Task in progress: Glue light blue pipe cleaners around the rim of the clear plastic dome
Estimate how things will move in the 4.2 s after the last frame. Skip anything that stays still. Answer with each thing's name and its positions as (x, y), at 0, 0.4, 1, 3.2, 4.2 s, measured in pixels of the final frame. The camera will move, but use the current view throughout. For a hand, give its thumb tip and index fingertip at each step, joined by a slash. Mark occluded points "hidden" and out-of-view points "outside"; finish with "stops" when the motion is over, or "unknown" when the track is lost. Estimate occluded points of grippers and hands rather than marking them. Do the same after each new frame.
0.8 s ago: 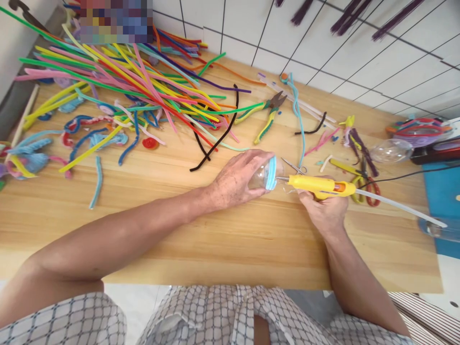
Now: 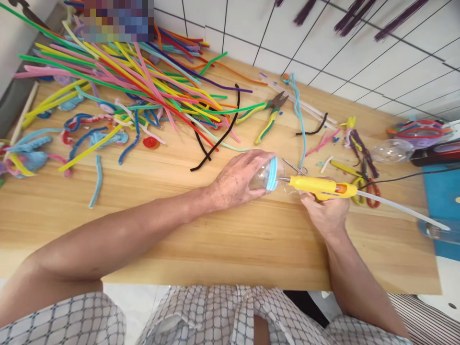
clear plastic dome with light blue trim: (267, 173) (267, 173) (267, 174) (267, 175) (272, 182)
yellow hot glue gun: (322, 187) (322, 187) (323, 188) (427, 186) (427, 186)
left hand: (265, 188)/(278, 157) (265, 188)/(278, 157) (266, 188)/(278, 157) (266, 191)/(277, 156) (266, 197)/(285, 168)

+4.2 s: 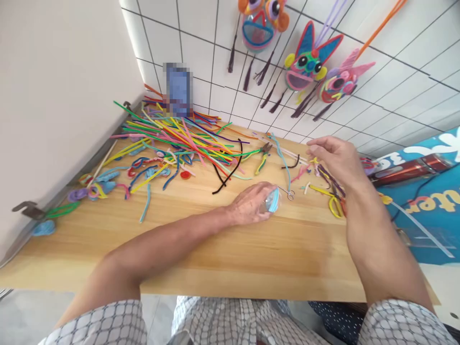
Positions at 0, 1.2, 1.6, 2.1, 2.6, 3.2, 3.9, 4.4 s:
long light blue pipe cleaner: (283, 160) (320, 167) (292, 158) (295, 151) (305, 162) (303, 163) (302, 160) (302, 159)
right hand: (308, 149)/(305, 147) (310, 179)/(302, 182) (283, 187)/(279, 189) (280, 190)/(282, 189) (278, 193)/(280, 191) (275, 196)/(274, 197) (272, 196)/(273, 194) (271, 197)/(272, 195)

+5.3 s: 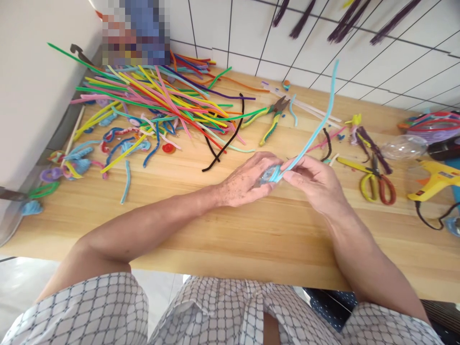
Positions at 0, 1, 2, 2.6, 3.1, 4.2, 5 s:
long light blue pipe cleaner: (323, 124) (302, 139) (299, 142) (292, 142) (287, 143) (277, 141) (280, 144)
right hand: (280, 174)/(281, 171) (293, 157)/(298, 172) (327, 140)/(322, 158) (288, 168)/(289, 155) (285, 168)/(283, 160) (279, 177)/(280, 165) (275, 176)/(275, 171)

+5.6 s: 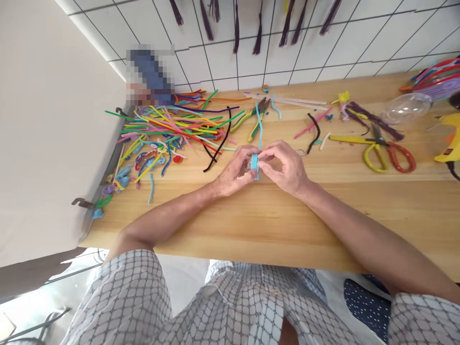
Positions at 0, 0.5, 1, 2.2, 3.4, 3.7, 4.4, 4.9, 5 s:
right hand: (257, 163)/(257, 160) (256, 164)/(255, 161) (255, 164)/(255, 161) (260, 160)/(258, 159) (261, 164)/(257, 156) (258, 175)/(253, 153) (255, 173)/(253, 153) stops

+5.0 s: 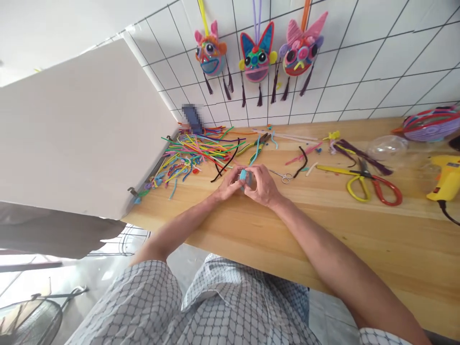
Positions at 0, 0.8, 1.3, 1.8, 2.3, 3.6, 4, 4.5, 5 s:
long light blue pipe cleaner: (255, 156) (253, 156) (247, 152) stops
left hand: (246, 182)/(248, 171) (247, 181)/(249, 170) (238, 172)/(243, 164) (241, 174)/(246, 166) (240, 175)/(245, 166) (244, 178)/(247, 168) stops

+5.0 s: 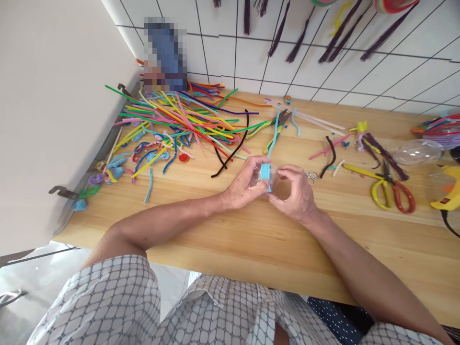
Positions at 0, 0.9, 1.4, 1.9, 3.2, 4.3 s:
clear plastic dome with light blue trim: (266, 176) (270, 186) stops
long light blue pipe cleaner: (273, 144) (278, 155) stops
left hand: (273, 182)/(270, 163) (272, 200)/(283, 174) (270, 201)/(285, 170) (271, 202)/(286, 174) (271, 198)/(282, 175) (270, 195)/(285, 172)
right hand: (265, 190)/(276, 170) (286, 186)/(279, 162) (286, 178)/(273, 171) (280, 181)/(276, 170) (275, 186)/(272, 169) (275, 185)/(272, 168)

